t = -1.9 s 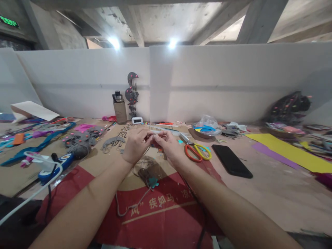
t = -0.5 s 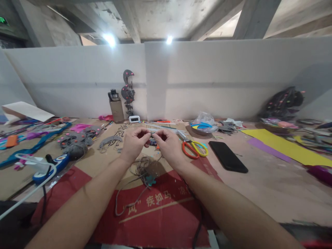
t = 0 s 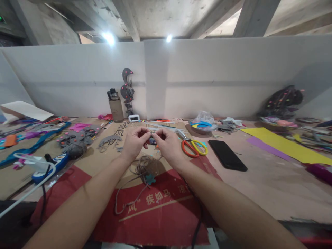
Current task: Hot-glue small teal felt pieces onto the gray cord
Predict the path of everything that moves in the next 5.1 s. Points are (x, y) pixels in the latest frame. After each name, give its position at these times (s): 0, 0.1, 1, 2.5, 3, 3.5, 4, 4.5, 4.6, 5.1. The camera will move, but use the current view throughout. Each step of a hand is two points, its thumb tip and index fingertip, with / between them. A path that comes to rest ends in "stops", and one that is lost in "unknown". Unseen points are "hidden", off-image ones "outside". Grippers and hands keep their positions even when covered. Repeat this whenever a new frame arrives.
blue hot glue gun: hidden hidden hidden (151, 142) (151, 142) (159, 143) (157, 135) (155, 126) stops
small teal felt piece: (151, 137) (151, 137) (153, 138) (146, 134) (126, 124) (135, 125) (136, 126) stops
left hand: (152, 133)/(150, 134) (152, 133)/(150, 134) (153, 134)/(151, 135) (144, 131)/(144, 133) (125, 123)/(124, 124) (133, 124)/(132, 126) (134, 125)/(133, 127) (135, 124)/(135, 126) stops
right hand: (153, 133)/(154, 138) (154, 133)/(154, 138) (155, 133)/(155, 136) (151, 141)/(151, 139) (134, 161)/(132, 163) (161, 149)/(163, 148) unknown

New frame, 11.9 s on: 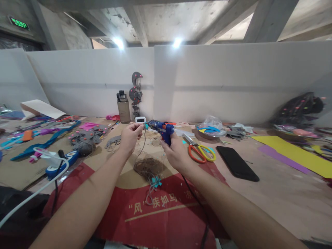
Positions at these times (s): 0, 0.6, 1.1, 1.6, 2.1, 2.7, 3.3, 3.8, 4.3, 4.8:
blue hot glue gun: (164, 129) (164, 129) (163, 129) (170, 125) (166, 144) stops
small teal felt piece: (146, 126) (146, 126) (145, 125) (144, 125) (152, 127) (161, 133) (162, 133) (160, 137) stops
left hand: (145, 125)/(145, 127) (145, 125)/(144, 127) (144, 124)/(144, 126) (143, 124)/(142, 126) (149, 128)/(150, 129) (158, 132)/(158, 133) (160, 133)/(159, 135) (160, 136)/(158, 137) (160, 135)/(161, 136) (162, 135)/(162, 135)
right hand: (162, 140)/(161, 135) (162, 140)/(161, 135) (161, 141)/(159, 134) (168, 135)/(167, 132) (166, 139)/(171, 140) (164, 134)/(164, 136) (164, 135)/(165, 137) (164, 136)/(166, 132) (164, 135)/(163, 136) (163, 135)/(163, 135)

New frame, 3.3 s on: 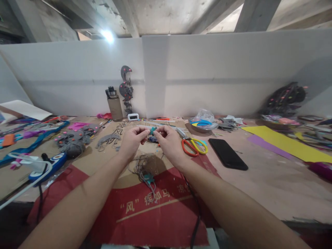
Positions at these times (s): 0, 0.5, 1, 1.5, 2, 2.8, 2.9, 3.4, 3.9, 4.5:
small teal felt piece: (153, 130) (151, 134) (152, 133) (152, 134) (151, 134) (152, 137) (152, 138) (152, 139) (153, 134) (150, 137)
left hand: (151, 130)/(150, 132) (150, 133)/(149, 134) (151, 132)/(151, 132) (152, 132)/(152, 132) (150, 132)/(150, 133) (151, 136)/(151, 136) (151, 136)/(151, 137) (151, 138)/(152, 136) (135, 129)/(133, 134) (143, 130)/(145, 134)

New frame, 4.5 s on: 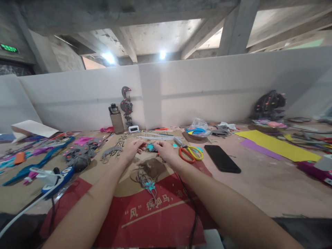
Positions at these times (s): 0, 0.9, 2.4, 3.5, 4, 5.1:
blue hot glue gun: (155, 150) (155, 150) (155, 150) (156, 130) (150, 135) (150, 136)
small teal felt piece: (150, 147) (150, 148) (120, 133) (135, 135) stops
left hand: (144, 141)/(146, 145) (151, 146)/(150, 147) (120, 131)/(118, 134) (134, 133)/(134, 133) stops
right hand: (154, 144)/(155, 148) (152, 146)/(151, 146) (139, 158)/(136, 162) (157, 141)/(155, 134) (152, 145)/(151, 140) (152, 146)/(151, 141)

